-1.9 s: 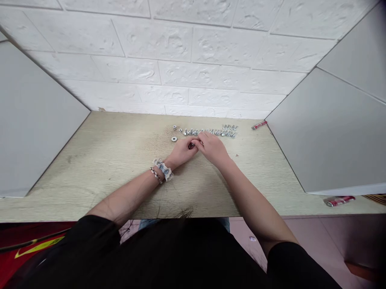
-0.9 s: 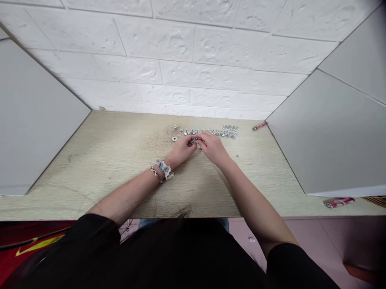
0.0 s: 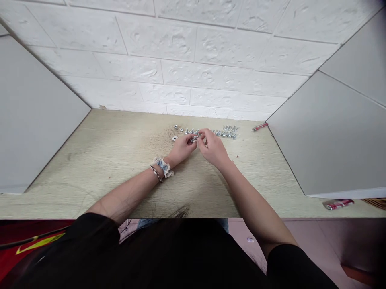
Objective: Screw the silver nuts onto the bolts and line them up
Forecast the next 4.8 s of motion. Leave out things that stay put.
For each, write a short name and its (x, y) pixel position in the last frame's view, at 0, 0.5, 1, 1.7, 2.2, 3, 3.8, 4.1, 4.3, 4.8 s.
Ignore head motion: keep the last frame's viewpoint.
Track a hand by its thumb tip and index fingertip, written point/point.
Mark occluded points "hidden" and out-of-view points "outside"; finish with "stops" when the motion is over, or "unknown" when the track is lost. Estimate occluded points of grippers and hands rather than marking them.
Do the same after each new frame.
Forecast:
right hand: (198, 139)/(196, 136) (197, 141)/(196, 143) (195, 139)/(199, 152) (198, 138)/(202, 148) (198, 142)/(194, 140) (198, 143)/(195, 143) (198, 142)/(195, 141) (195, 139)/(200, 149) (199, 137)/(200, 142) (198, 142)/(195, 141)

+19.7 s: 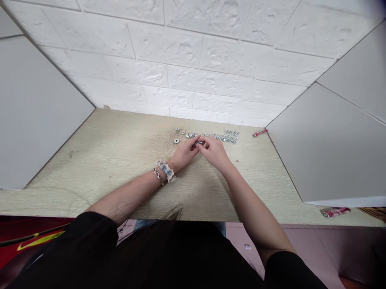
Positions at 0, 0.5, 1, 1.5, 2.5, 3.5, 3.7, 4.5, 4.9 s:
left hand: (199, 146)/(201, 137) (201, 147)/(205, 140) (200, 147)/(203, 145) (201, 147)/(202, 144) (201, 149)/(194, 156) (200, 149)/(197, 154) (200, 148)/(197, 153) stops
right hand: (199, 145)/(195, 144) (197, 143)/(197, 147) (198, 145)/(197, 147) (197, 143)/(197, 146) (203, 149)/(201, 150) (201, 148)/(200, 150) (201, 147)/(200, 149) stops

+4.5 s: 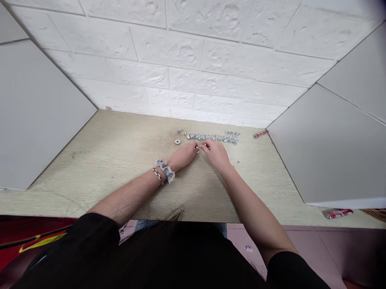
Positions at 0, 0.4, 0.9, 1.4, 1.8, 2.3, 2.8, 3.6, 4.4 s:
small silver bolt: hidden hidden (198, 142) (194, 138) (194, 137) (193, 135) (199, 140) stops
left hand: (198, 149)/(197, 150) (200, 149)/(199, 151) (202, 147)/(201, 142) (198, 138)/(198, 141) (196, 133)/(197, 142) (197, 134)/(195, 144) (202, 140)/(198, 152) (206, 144)/(207, 147) (203, 141)/(202, 146)
right hand: (201, 146)/(200, 148) (201, 146)/(199, 148) (200, 143)/(198, 145) (198, 143)/(198, 140) (191, 150)/(190, 151) (206, 139)/(203, 139) (203, 140)/(199, 139) stops

